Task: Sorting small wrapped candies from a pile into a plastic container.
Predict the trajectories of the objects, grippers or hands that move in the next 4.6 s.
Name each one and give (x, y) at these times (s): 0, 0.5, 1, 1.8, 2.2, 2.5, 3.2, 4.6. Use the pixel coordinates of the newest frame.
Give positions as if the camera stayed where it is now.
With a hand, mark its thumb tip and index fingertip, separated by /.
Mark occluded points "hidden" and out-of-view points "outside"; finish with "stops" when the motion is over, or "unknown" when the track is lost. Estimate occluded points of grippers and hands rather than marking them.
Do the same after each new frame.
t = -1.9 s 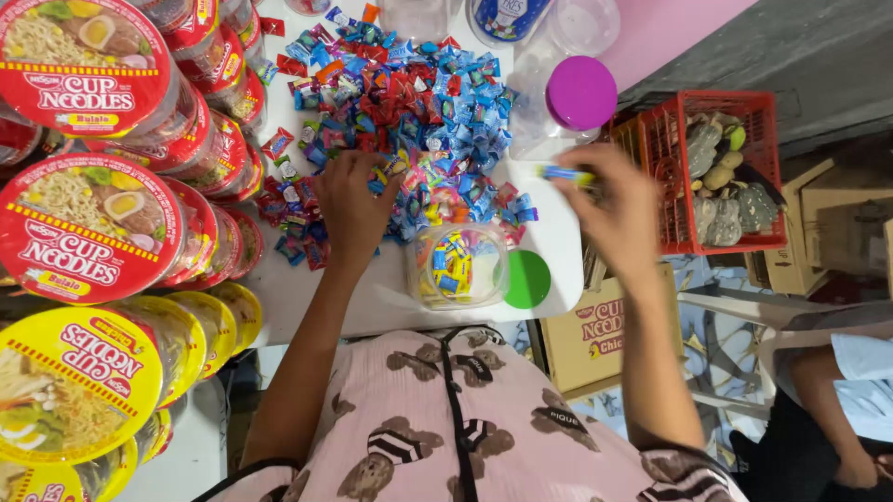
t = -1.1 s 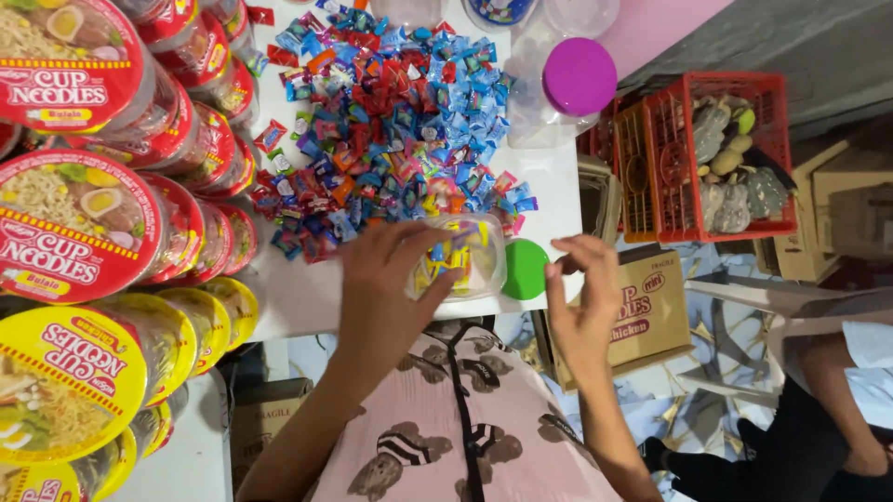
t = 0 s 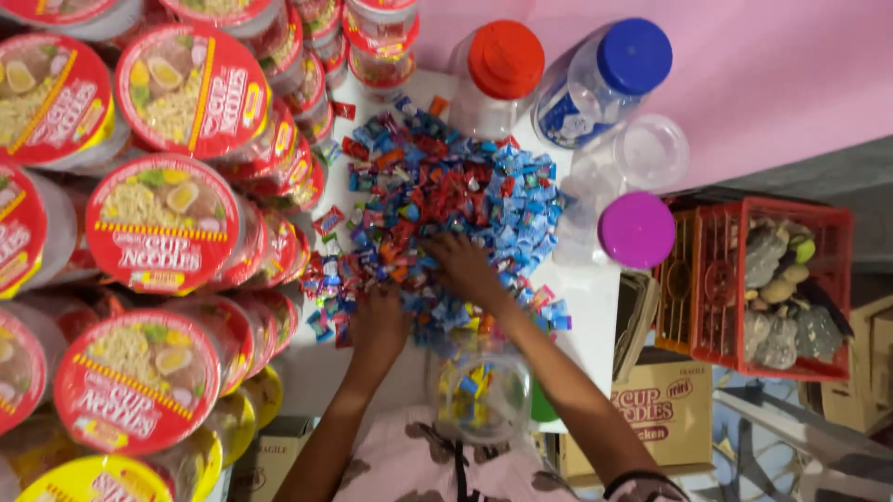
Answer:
orange wrapped candy: hidden hidden hidden (649, 411) (578, 470) hidden hidden hidden
yellow wrapped candy: hidden hidden hidden hidden hidden hidden (490, 299) (510, 386)
left hand: (415, 310)/(399, 270) (425, 253)/(429, 235) (417, 273)/(420, 255) (504, 416)/(503, 393) (484, 343)/(484, 331) (491, 317)/(495, 315) (483, 303)/(499, 287) (521, 430)/(520, 406)
right hand: (434, 271)/(421, 244) (466, 265)/(460, 249) (467, 267)/(465, 257) (688, 419)/(685, 413) (608, 488)/(619, 453) (567, 357)/(570, 333) (509, 313)/(503, 293) (620, 369)/(629, 374)

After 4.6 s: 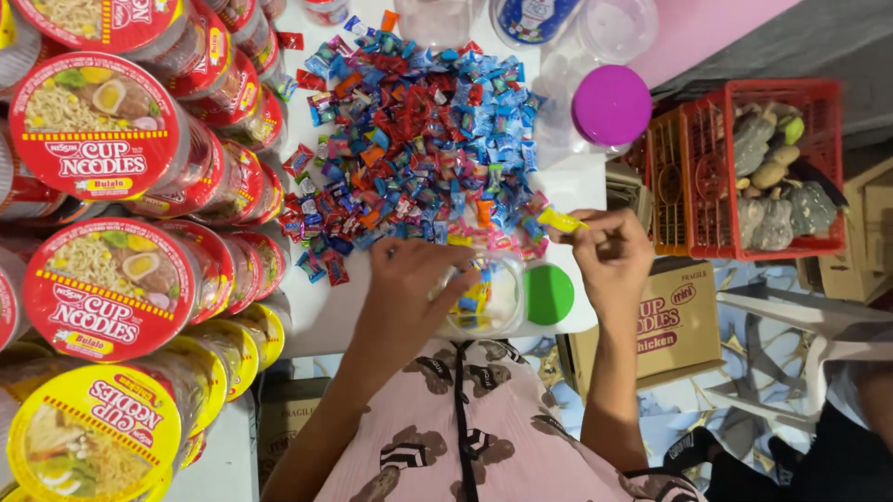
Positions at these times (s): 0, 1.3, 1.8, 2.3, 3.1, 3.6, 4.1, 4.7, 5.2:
yellow wrapped candy: hidden hidden (446, 202) (456, 190) (542, 264) (510, 321) hidden hidden hidden
orange wrapped candy: (374, 155) (374, 155) (374, 155) (372, 161) (476, 296) hidden hidden hidden hidden
orange wrapped candy: hidden hidden hidden (415, 223) (415, 223) (415, 223) (415, 223) (415, 227) (412, 251)
orange wrapped candy: hidden hidden hidden hidden (477, 207) (477, 207) (477, 207) (471, 203) (509, 320)
left hand: (475, 281)/(473, 261) (400, 269)/(404, 262) (393, 204)/(396, 195) (367, 159)/(359, 147) (474, 325)/(468, 284) (378, 269)/(370, 254) (399, 243)/(396, 230) (410, 235)/(406, 220) (419, 271)/(404, 246)
right hand: (579, 227)/(587, 229) (444, 221)/(446, 225) (444, 212)/(437, 194) (456, 198)/(458, 159) (536, 276)/(564, 232) (517, 350)/(562, 306) (521, 223)/(519, 214) (469, 213)/(476, 184) (510, 333)/(537, 281)

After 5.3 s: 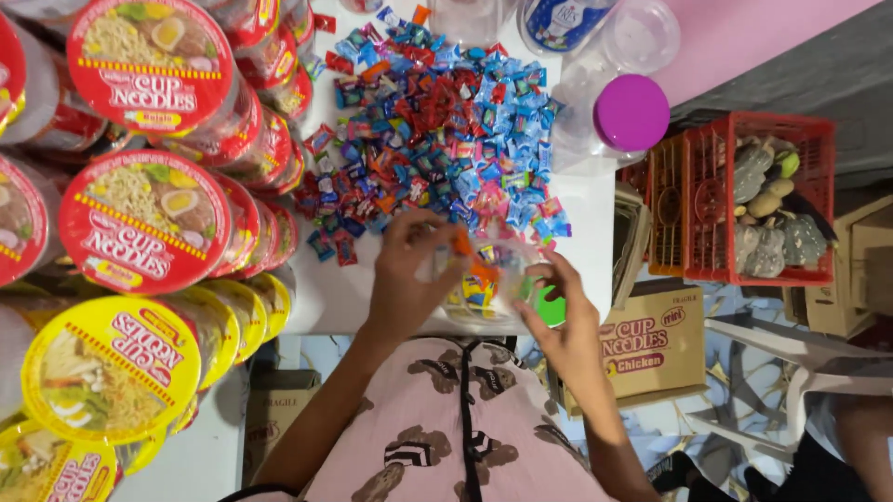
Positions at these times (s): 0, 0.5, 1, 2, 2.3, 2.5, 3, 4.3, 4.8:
orange wrapped candy: (460, 241) (475, 264) hidden hidden hidden hidden hidden hidden hidden
orange wrapped candy: hidden hidden hidden (374, 152) (411, 163) (463, 216) hidden hidden hidden
orange wrapped candy: hidden hidden hidden hidden hidden (507, 142) (672, 297) hidden hidden
yellow wrapped candy: hidden hidden hidden hidden hidden hidden hidden (386, 104) (406, 115)
left hand: (466, 263)/(456, 229) (440, 250)/(435, 231) (372, 158)/(372, 148) (384, 149)/(374, 142) (411, 172)/(406, 168) (461, 219)/(458, 206) (438, 240)/(432, 216) (377, 111)/(376, 108) (406, 121)/(397, 118)
right hand: (517, 306)/(549, 250) (545, 263)/(568, 221) (455, 169)/(445, 150) (418, 104)/(421, 81) (458, 130)/(447, 120) (509, 154)/(502, 130) (657, 296)/(689, 274) (411, 112)/(406, 96) (441, 137)/(437, 128)

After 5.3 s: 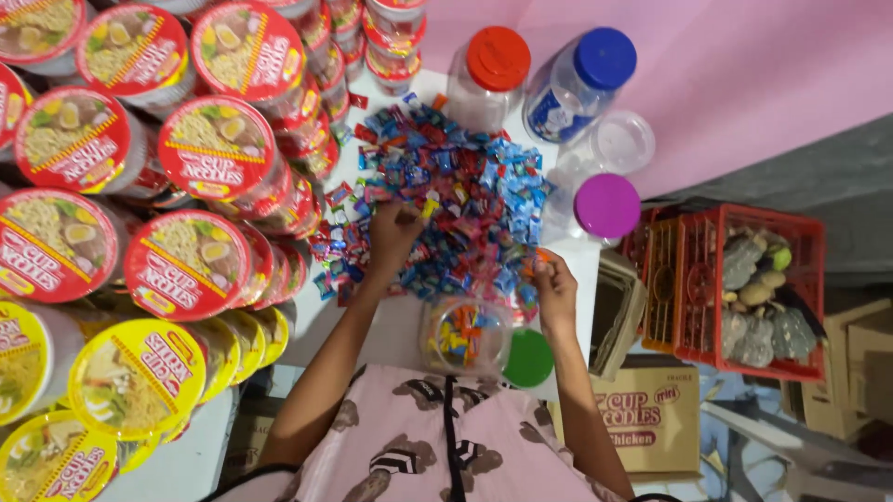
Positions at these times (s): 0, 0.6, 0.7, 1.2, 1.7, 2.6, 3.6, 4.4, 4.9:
orange wrapped candy: (541, 257) (520, 351) hidden hidden hidden hidden hidden hidden hidden
orange wrapped candy: hidden hidden hidden hidden hidden hidden hidden (482, 269) (505, 296)
left hand: (424, 218)/(419, 217) (415, 321)/(415, 302) (390, 319)/(383, 301) (371, 310)/(327, 267) (416, 265)/(382, 226) (412, 229)/(413, 186) (417, 255)/(421, 223) (379, 287)/(377, 272) (411, 279)/(409, 263)
right hand: (539, 262)/(537, 250) (523, 347)/(526, 320) (506, 352)/(513, 314) (502, 277)/(501, 254) (438, 276)/(417, 246) (439, 233)/(446, 218) (495, 261)/(492, 254) (480, 277)/(478, 265) (506, 307)/(507, 291)

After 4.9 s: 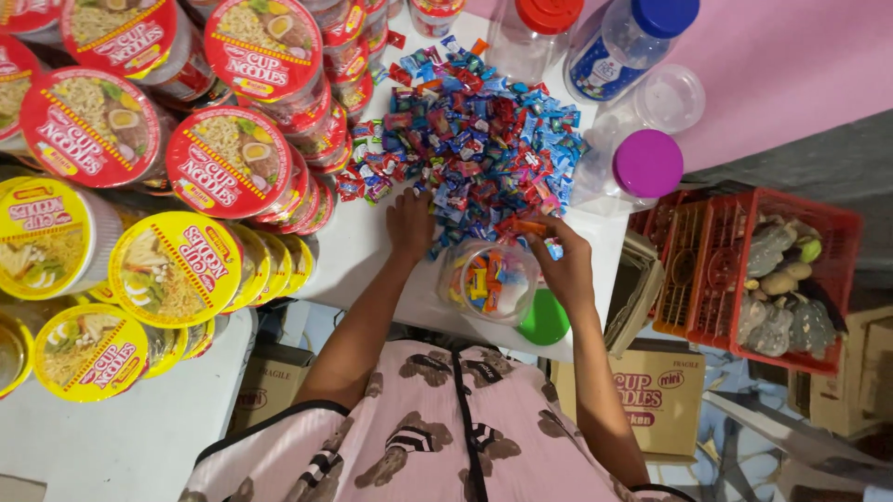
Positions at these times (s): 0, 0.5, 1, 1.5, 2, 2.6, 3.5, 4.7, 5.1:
orange wrapped candy: (527, 226) (560, 300) hidden hidden hidden hidden hidden hidden hidden
yellow wrapped candy: hidden (428, 211) (502, 266) hidden hidden hidden hidden hidden hidden
orange wrapped candy: hidden hidden hidden hidden hidden hidden hidden (426, 114) (455, 123)
left hand: (429, 217)/(427, 200) (424, 220)/(420, 216) (497, 295)/(502, 279) (467, 219)/(474, 208) (438, 132)/(443, 123) (410, 75)/(413, 53) (414, 88)/(411, 57) (420, 130)/(433, 120) (456, 125)/(458, 111)
right hand: (527, 237)/(529, 220) (550, 309)/(556, 288) (540, 289)/(542, 269) (529, 202)/(534, 173) (475, 108)/(486, 87) (455, 141)/(458, 137) (443, 99)/(448, 84) (473, 179)/(469, 184) (497, 139)/(493, 135)

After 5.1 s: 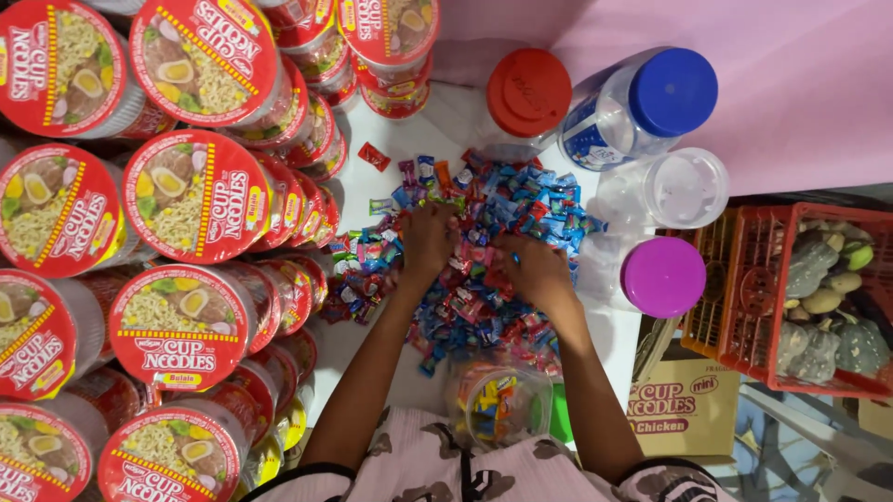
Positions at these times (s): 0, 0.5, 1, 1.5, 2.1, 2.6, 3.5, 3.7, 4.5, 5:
left hand: (454, 226)/(453, 209) (458, 248)/(460, 222) (470, 221)/(469, 197) (456, 230)/(456, 217) (436, 310)/(436, 293) (508, 467)/(518, 448) (423, 366)/(424, 358) (437, 381)/(431, 361) (462, 346)/(446, 324) (492, 336)/(495, 310)
right hand: (502, 257)/(496, 246) (514, 260)/(510, 242) (527, 275)/(503, 245) (533, 253)/(522, 241) (509, 273)/(508, 241) (530, 344)/(522, 323) (570, 479)/(587, 470) (568, 477)/(593, 448) (563, 344)/(592, 319) (529, 311)/(549, 265)

